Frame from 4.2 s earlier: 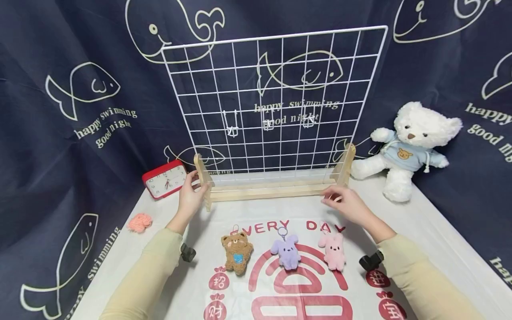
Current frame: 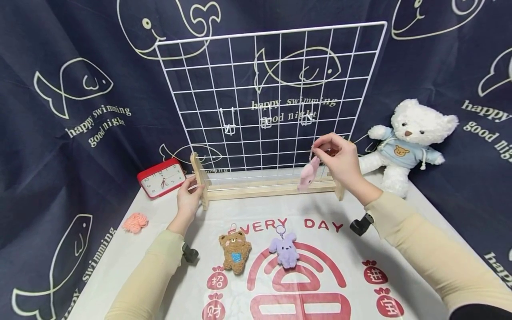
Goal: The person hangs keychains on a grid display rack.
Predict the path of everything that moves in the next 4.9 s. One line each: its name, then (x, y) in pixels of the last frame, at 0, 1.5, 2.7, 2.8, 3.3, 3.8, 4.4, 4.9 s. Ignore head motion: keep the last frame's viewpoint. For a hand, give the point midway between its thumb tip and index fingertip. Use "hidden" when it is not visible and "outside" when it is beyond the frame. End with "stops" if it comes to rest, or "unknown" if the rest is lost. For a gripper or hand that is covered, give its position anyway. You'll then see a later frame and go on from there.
pink plush bunny keychain: (309, 174) (310, 152) (306, 148) stops
right hand: (320, 147) (320, 117) (318, 113) (318, 113) (318, 115) (321, 133) (308, 162) (289, 198)

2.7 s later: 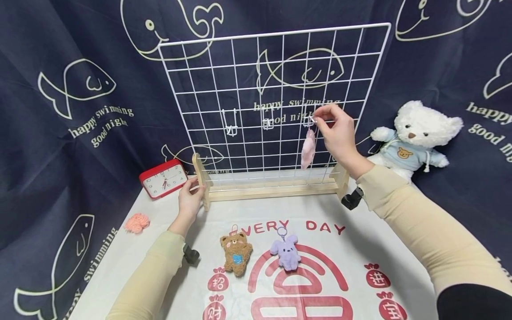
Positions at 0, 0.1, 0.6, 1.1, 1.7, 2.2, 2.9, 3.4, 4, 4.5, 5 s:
purple plush bunny keychain: (286, 252) (286, 252) (286, 252) (286, 252) (286, 252) (286, 252) (286, 252) (286, 253) (287, 252) (287, 249) (285, 232)
right hand: (321, 114) (321, 114) (321, 117) (324, 134) (310, 164) (290, 200) (285, 231) (287, 232) (288, 229) (289, 221) (288, 209)

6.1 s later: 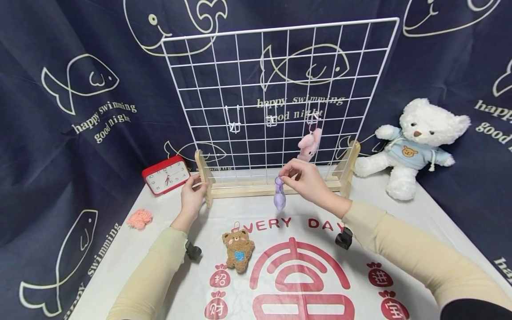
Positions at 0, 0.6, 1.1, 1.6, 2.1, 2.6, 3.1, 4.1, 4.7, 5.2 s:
purple plush bunny keychain: (279, 196) (281, 182) (283, 171) (281, 163) (280, 154) (276, 150) (274, 148) (271, 145) stops
right hand: (286, 177) (287, 160) (290, 149) (290, 139) (286, 128) (282, 122) (280, 119) (280, 117) (284, 119) (282, 135)

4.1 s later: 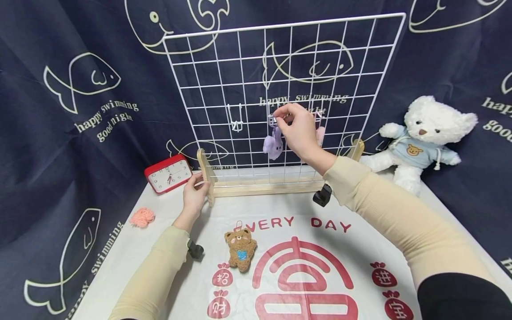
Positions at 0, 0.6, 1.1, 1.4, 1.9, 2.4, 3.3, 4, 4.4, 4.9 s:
right hand: (282, 116) (287, 118) (285, 134) (272, 148) (255, 181) (250, 197) (244, 219) (242, 222) (243, 223) (244, 219)

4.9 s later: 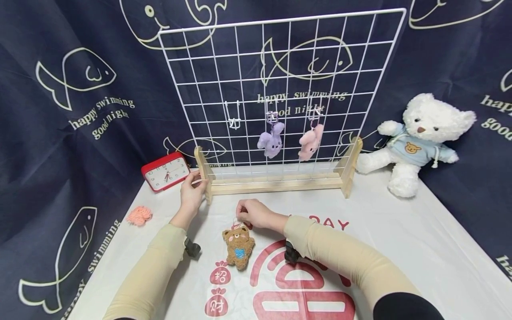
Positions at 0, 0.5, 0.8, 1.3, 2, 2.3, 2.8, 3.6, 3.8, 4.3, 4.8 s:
brown plush bear keychain: (238, 246) (239, 247) (241, 246) (242, 236) (242, 221) (240, 206) (239, 197) (237, 173) (239, 170) (238, 159) (237, 154)
right hand: (242, 217) (240, 213) (240, 211) (240, 203) (239, 192) (238, 185) (237, 169) (235, 146) (235, 140) (236, 129) (235, 121)

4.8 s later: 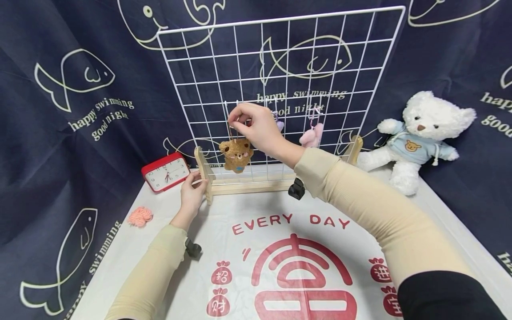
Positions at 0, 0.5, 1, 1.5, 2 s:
right hand: (235, 121) (235, 122) (237, 121) (238, 119) (240, 132)

